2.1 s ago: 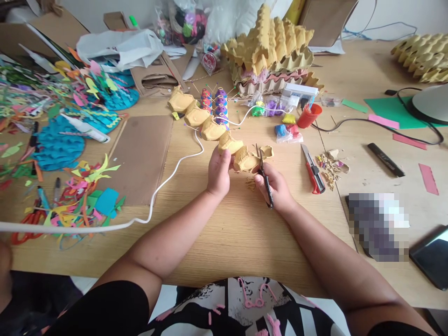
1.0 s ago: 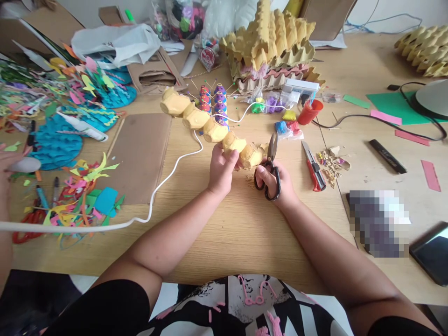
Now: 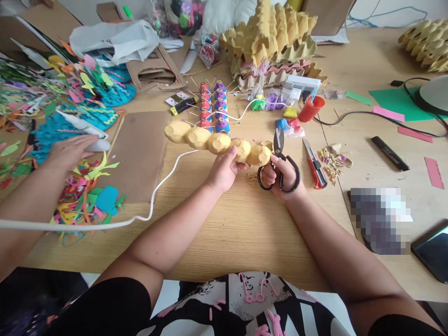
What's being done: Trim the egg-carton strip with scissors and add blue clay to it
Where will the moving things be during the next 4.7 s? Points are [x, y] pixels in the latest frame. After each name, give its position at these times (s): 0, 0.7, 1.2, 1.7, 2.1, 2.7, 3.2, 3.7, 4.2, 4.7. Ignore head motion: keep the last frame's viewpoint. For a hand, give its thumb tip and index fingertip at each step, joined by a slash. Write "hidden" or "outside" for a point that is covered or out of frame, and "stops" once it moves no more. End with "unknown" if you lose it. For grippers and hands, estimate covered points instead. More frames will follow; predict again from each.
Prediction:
yellow egg-carton strip: [218, 143] [217, 149] [219, 150] [219, 151] [219, 151] [222, 151] [222, 152] [220, 152] stops
black-handled scissors: [279, 161] [271, 163] [268, 167] [264, 167] [264, 167] [266, 168] [267, 167] [266, 165] [265, 165] [270, 163]
left hand: [236, 139]/[243, 143] [216, 132]/[234, 140] [219, 134]/[236, 141] [219, 136]/[237, 141] [220, 136]/[238, 143] [223, 138]/[241, 143] [222, 138]/[240, 140] [221, 137]/[237, 140] [218, 135]/[232, 136] [215, 134]/[232, 136]
right hand: [274, 151]/[275, 173] [253, 163]/[261, 161] [247, 171]/[260, 154] [245, 172]/[258, 150] [247, 171]/[258, 166] [246, 172]/[260, 162] [250, 166]/[262, 163] [251, 164]/[259, 162] [252, 163]/[259, 165] [255, 160]/[263, 165]

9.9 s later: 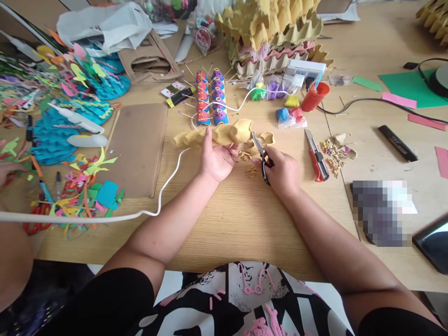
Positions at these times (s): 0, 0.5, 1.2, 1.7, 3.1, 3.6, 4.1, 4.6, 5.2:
left hand: [205, 124]/[226, 128] [211, 122]/[226, 127] [216, 125]/[228, 129] [215, 126]/[229, 127] [214, 126]/[226, 130] [215, 124]/[228, 127] [214, 124]/[228, 126] [214, 124]/[226, 127] [228, 129]/[231, 123]

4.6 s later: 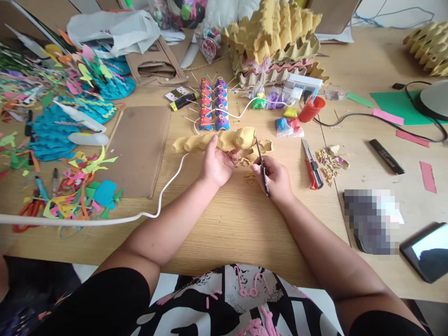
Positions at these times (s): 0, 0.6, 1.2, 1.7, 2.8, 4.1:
left hand: [216, 130]/[228, 133] [230, 136]/[233, 130] [233, 136]/[237, 133] [228, 134]/[236, 137] [233, 136]/[235, 140] [236, 141]/[236, 142]
right hand: [248, 165]/[255, 169] [251, 160]/[259, 164] [256, 157]/[263, 165] [254, 157]/[262, 166] [254, 155]/[265, 167] [256, 157]/[261, 167]

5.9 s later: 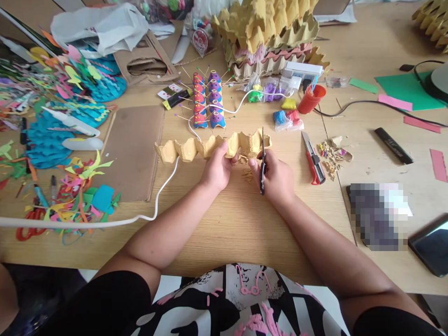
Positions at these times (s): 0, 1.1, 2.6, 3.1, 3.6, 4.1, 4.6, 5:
yellow egg-carton strip: [210, 147] [211, 148] [210, 144] [209, 138] [213, 139] [235, 192] [218, 195] [198, 185]
black-handled scissors: [263, 161] [264, 159] [272, 155] [269, 158] [275, 156] [280, 154] [272, 156] [268, 156]
left hand: [229, 138]/[231, 139] [231, 136]/[233, 140] [219, 130]/[229, 136] [222, 133]/[231, 137] [242, 158]/[237, 130] unknown
right hand: [246, 159]/[256, 161] [250, 155]/[258, 164] [262, 150]/[260, 151] [262, 152]/[259, 160] [273, 146]/[265, 166] [274, 145]/[268, 159] [263, 151]/[257, 155] [259, 156]/[255, 160]

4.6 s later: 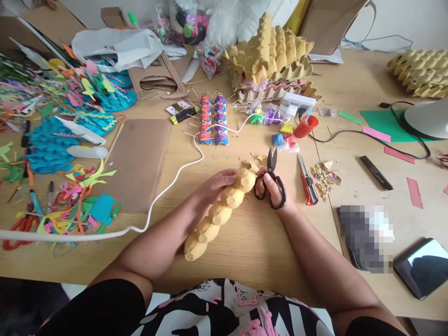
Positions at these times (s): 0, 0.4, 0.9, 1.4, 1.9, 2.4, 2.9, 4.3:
yellow egg-carton strip: [220, 212] [200, 200] [193, 196] [195, 199] [192, 199] stops
black-handled scissors: [271, 177] [268, 177] [257, 190] [248, 196] stops
left hand: [241, 176]/[242, 180] [234, 164]/[235, 169] [231, 161]/[229, 175] [234, 167]/[227, 179] [231, 163]/[227, 179] [228, 167]/[224, 179] [228, 171]/[223, 181] [228, 164]/[219, 177]
right hand: [264, 173]/[257, 175] [259, 177]/[254, 179] [240, 193]/[247, 182] [233, 199]/[241, 184] stops

